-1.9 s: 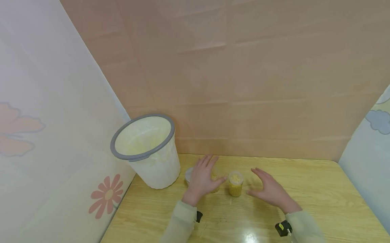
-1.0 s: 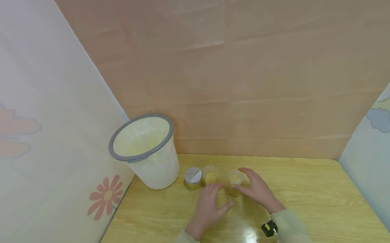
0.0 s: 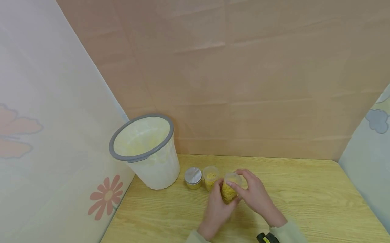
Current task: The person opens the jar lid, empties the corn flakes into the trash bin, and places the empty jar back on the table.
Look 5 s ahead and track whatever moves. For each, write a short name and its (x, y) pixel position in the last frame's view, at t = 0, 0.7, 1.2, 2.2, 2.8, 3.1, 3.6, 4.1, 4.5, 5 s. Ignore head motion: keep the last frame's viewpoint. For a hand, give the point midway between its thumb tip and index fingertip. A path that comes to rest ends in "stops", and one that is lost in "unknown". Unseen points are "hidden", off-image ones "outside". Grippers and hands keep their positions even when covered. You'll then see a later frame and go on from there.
clear plastic jar: (230, 190) (231, 194) (234, 197) (237, 204) (238, 211) (241, 213) (243, 196) (242, 198) (240, 203) (238, 209)
translucent round jar lid: (233, 181) (233, 186) (236, 189) (239, 197) (241, 203) (244, 204) (248, 192) (245, 192) (243, 196) (240, 199)
left hand: (237, 190) (241, 194) (245, 198) (253, 213) (252, 227) (254, 231) (255, 198) (256, 203) (257, 213) (254, 225)
right hand: (235, 180) (226, 187) (228, 189) (230, 202) (229, 212) (232, 211) (236, 192) (234, 193) (232, 199) (241, 196)

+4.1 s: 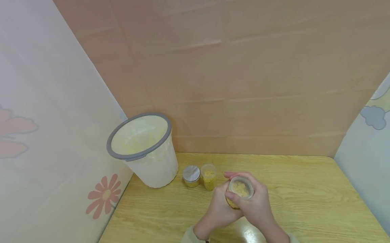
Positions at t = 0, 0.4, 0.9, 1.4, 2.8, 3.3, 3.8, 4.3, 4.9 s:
clear plastic jar: (238, 194) (237, 199) (234, 204) (231, 199) (232, 199) (237, 202) (232, 201) (229, 198) (236, 205)
translucent round jar lid: (241, 188) (239, 192) (236, 195) (232, 190) (233, 190) (239, 196) (235, 193) (231, 190) (240, 198)
left hand: (252, 199) (253, 209) (250, 220) (247, 213) (247, 212) (250, 215) (245, 213) (243, 209) (250, 216)
right hand: (231, 189) (229, 195) (237, 192) (248, 190) (247, 194) (232, 200) (242, 193) (243, 193) (231, 198)

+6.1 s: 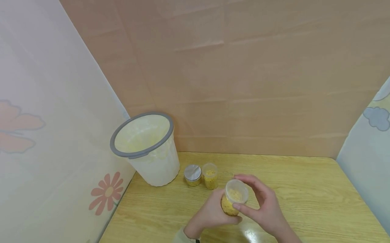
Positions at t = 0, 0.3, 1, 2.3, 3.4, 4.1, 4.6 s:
clear plastic jar: (232, 201) (232, 205) (231, 204) (180, 173) (125, 146) (121, 143) (120, 146)
translucent round jar lid: (236, 192) (245, 194) (253, 188) (256, 182) (259, 181) (258, 183) (257, 184)
left hand: (246, 212) (247, 215) (245, 216) (195, 176) (124, 148) (118, 145) (118, 146)
right hand: (240, 194) (246, 197) (255, 190) (259, 184) (262, 183) (261, 185) (260, 186)

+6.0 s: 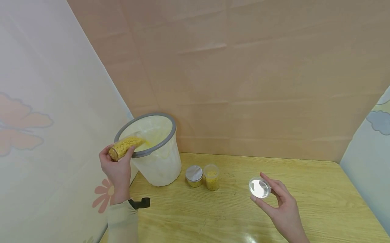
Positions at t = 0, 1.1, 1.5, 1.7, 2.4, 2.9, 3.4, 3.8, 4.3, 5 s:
clear plastic jar: (126, 146) (126, 145) (126, 144) (126, 143) (126, 141) (127, 134) (136, 131) (134, 132) (132, 135) (137, 133)
left hand: (123, 147) (122, 144) (122, 143) (122, 143) (121, 140) (123, 133) (134, 130) (133, 131) (128, 131) (133, 136)

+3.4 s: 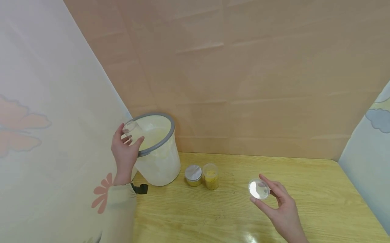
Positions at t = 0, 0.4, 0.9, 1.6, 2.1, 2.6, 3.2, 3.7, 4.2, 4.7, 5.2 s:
clear plastic jar: (134, 132) (132, 132) (130, 135) (135, 134) (141, 134) (166, 139) (207, 161) (239, 181) (262, 189) (273, 187) (276, 187)
translucent round jar lid: (259, 189) (260, 190) (260, 190) (261, 191) (262, 191) (265, 193) (273, 193) (287, 195) (292, 199) (297, 201) (293, 194)
left hand: (132, 130) (131, 132) (127, 131) (132, 136) (142, 134) (171, 141) (211, 165) (246, 186) (269, 195) (280, 191) (282, 191)
right hand: (261, 190) (262, 190) (262, 191) (263, 191) (264, 192) (267, 193) (274, 192) (289, 194) (298, 200) (301, 200) (299, 194)

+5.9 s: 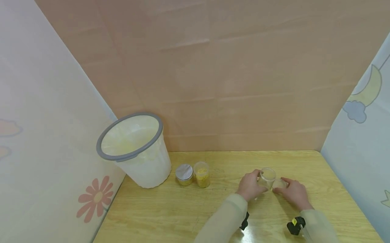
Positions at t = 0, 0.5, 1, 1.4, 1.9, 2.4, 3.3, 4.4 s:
clear lidded jar of corn flakes: (202, 175) (202, 175) (202, 175) (202, 175) (202, 175) (202, 175) (203, 172) (209, 171)
left hand: (271, 184) (270, 182) (260, 171) (233, 167) (218, 184) (208, 190) (208, 180) (214, 174)
right hand: (284, 186) (285, 186) (289, 180) (293, 172) (290, 169) (284, 171) (248, 188) (244, 189)

